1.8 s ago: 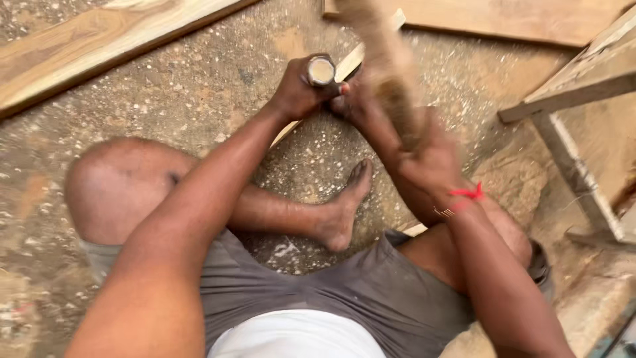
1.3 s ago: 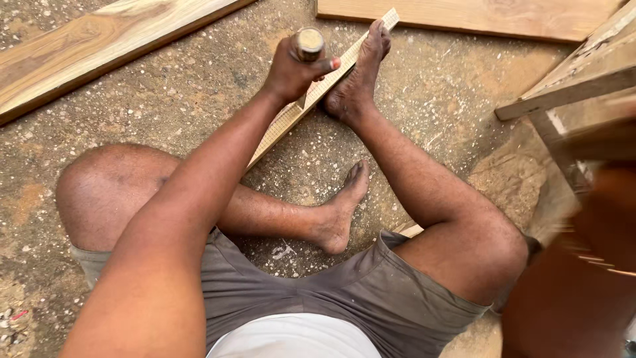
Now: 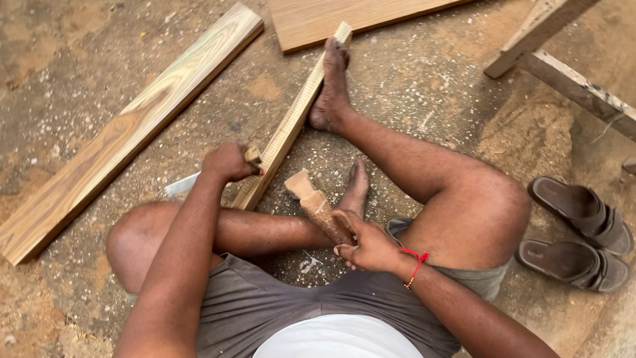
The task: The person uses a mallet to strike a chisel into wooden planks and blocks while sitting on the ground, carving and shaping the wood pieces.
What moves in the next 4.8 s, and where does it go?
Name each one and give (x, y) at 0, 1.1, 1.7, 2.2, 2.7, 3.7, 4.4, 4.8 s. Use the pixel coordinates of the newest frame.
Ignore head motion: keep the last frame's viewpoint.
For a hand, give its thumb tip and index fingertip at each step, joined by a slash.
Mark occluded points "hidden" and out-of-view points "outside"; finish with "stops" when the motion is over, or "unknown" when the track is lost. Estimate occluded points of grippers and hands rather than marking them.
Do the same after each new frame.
wooden mallet: (320, 211) (316, 210) (318, 214) (318, 210) (320, 213) (393, 117) (297, 120) (437, 144)
wooden-handled chisel: (214, 172) (232, 168) (228, 125) (227, 148) (212, 165) (233, 161) (233, 163) (229, 154)
narrow pale wooden strip: (293, 119) (305, 104) (282, 126) stops
left hand: (266, 173)/(248, 168) (263, 164)/(257, 158) (254, 126)/(243, 122) (254, 145)/(243, 138) (242, 162)/(227, 161) (251, 161)/(240, 153) (251, 159)/(238, 147) (246, 150)/(238, 147)
right hand: (339, 251)/(333, 211) (353, 266)/(331, 232) (357, 266)/(331, 231) (356, 266)/(335, 225) (355, 265)/(334, 224) (359, 193)/(402, 105) (314, 186)/(315, 155) (408, 154)/(436, 108)

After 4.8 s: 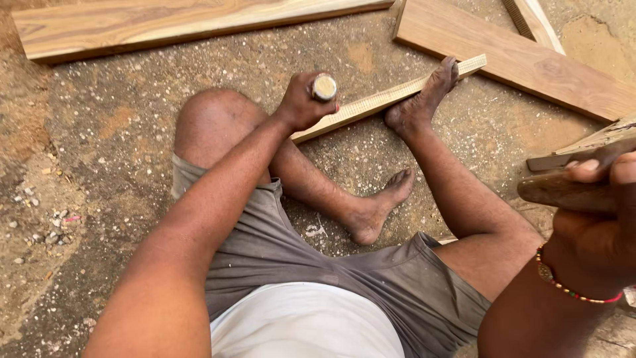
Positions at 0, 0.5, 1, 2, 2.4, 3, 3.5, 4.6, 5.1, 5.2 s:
wooden mallet: (596, 184) (577, 175) (382, 94) (510, 99) (616, 188) (547, 97) (374, 98) (505, 103) (374, 97) (426, 98)
left hand: (338, 100)/(332, 93) (339, 107)/(335, 101) (333, 102)/(327, 93) (344, 93)/(338, 86) (345, 103)/(341, 94) (345, 103)/(339, 97) (343, 110)/(338, 101) (350, 95)/(346, 88) (350, 102)/(343, 92) (348, 95)/(340, 89)
right hand: (566, 179)/(610, 158) (541, 176)/(593, 145) (406, 175)/(423, 145) (442, 169)/(484, 144) (446, 54)/(450, 58) (477, 151)/(525, 118) (407, 141)/(423, 115) (462, 146)/(508, 98) (407, 124)/(444, 97) (415, 149)/(462, 115)

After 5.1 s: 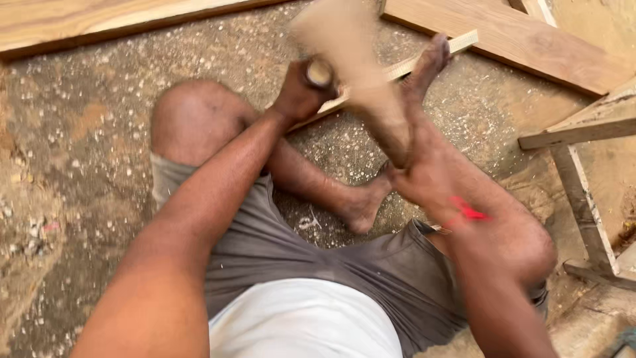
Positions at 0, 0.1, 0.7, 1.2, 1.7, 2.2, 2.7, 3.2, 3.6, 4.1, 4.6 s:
wooden mallet: (365, 85) (419, 85) (578, 133) (596, 162) (426, 94) (500, 111) (613, 138) (474, 105) (601, 72) (470, 111) (413, 128)
wooden-handled chisel: (317, 79) (308, 72) (327, 77) (329, 71) (326, 69) (334, 68) (330, 63) (333, 68) (342, 55) (345, 67) (315, 45)
left hand: (339, 91)/(332, 80) (337, 83)/(328, 77) (343, 83)/(337, 78) (347, 80)/(343, 72) (347, 84)/(339, 67) (349, 76)/(346, 66) (350, 70)/(345, 65) (350, 77)/(343, 70) (359, 65)/(355, 57) (359, 72)/(358, 66) (341, 53)/(333, 48)
right hand: (399, 113)/(437, 83) (409, 141)/(457, 102) (417, 56)/(441, 42) (453, 44)/(474, 33) (414, 144)/(469, 102) (422, 32)/(448, 24) (455, 56)/(496, 26) (404, 98)/(432, 66) (537, 108)/(618, 53) (431, 19)/(449, 16) (391, 205)/(400, 178)

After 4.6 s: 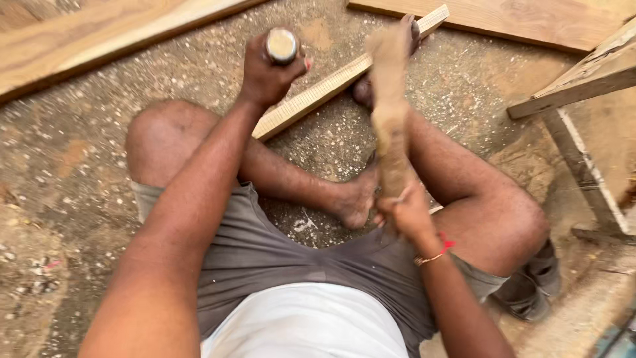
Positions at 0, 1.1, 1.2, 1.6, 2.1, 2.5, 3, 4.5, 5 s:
wooden mallet: (391, 119) (325, 171) (326, 169) (324, 175) (329, 172) (514, 149) (352, 104) (316, 135) (325, 110)
wooden-handled chisel: (280, 53) (301, 74) (300, 72) (299, 71) (299, 74) (301, 82) (294, 75) (253, 116) (251, 118)
left hand: (308, 57)/(299, 53) (338, 79)/(321, 68) (334, 77)/(319, 66) (329, 79)/(316, 71) (327, 83)/(317, 74) (330, 90)/(318, 83) (320, 81)/(311, 72) (279, 122)/(268, 112) (278, 124)/(262, 118)
right hand: (379, 197)/(385, 169) (346, 220)/(349, 180) (347, 221)/(348, 178) (340, 229)/(341, 181) (346, 215)/(348, 167) (466, 139)/(515, 108) (358, 178)/(367, 151) (324, 187)/(331, 167) (316, 183)/(330, 158)

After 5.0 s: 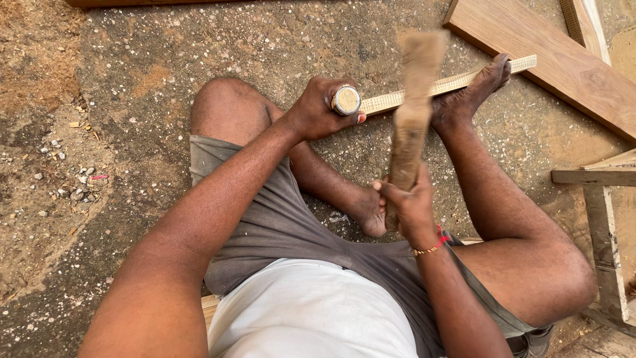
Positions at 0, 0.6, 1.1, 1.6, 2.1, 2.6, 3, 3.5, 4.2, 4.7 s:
wooden mallet: (412, 119) (516, 138) (582, 196) (427, 97) (373, 113) (611, 193) (442, 108) (531, 158) (582, 159) (622, 148)
wooden-handled chisel: (343, 103) (331, 100) (337, 107) (315, 79) (331, 106) (339, 90) (321, 84) (346, 100) (349, 98) (359, 110)
left hand: (367, 118)/(352, 107) (354, 114)/(344, 104) (359, 115)/(347, 105) (348, 97)/(344, 87) (354, 115)/(345, 101) (363, 114)/(357, 102) (356, 97)/(351, 88) (361, 115)/(354, 103) (364, 114)/(359, 99) (375, 111)/(368, 102)
right hand: (378, 185)/(399, 165) (417, 216)/(427, 200) (519, 193)/(556, 176) (416, 185)/(449, 160) (413, 181)/(444, 137) (549, 196)/(612, 151) (423, 183)/(456, 155) (444, 175)/(482, 134) (405, 170)/(442, 141) (511, 176)/(575, 149)

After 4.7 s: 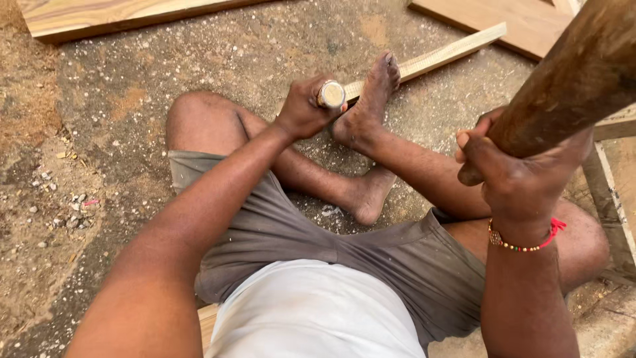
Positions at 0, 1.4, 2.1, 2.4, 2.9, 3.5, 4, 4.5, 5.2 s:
wooden mallet: (566, 85) (554, 112) (582, 117) (431, 81) (598, 143) (574, 140) (437, 93) (567, 141) (506, 101)
wooden-handled chisel: (329, 99) (322, 86) (317, 81) (293, 66) (331, 82) (335, 89) (313, 79) (328, 61) (335, 81)
left hand: (345, 97)/(336, 90) (342, 101)/(333, 86) (340, 94)/(331, 86) (334, 82)/(326, 73) (349, 94)/(341, 81) (347, 93)/(344, 84) (343, 88)/(332, 80) (351, 77)/(344, 66) (353, 93)/(346, 82)
right hand: (470, 133)/(525, 94) (432, 133)/(467, 88) (463, 122)/(510, 75) (423, 153)/(446, 129) (505, 129)/(536, 110) (472, 131)/(516, 93) (427, 156)/(450, 127) (498, 138)/(534, 124) (353, 99)/(397, 49)

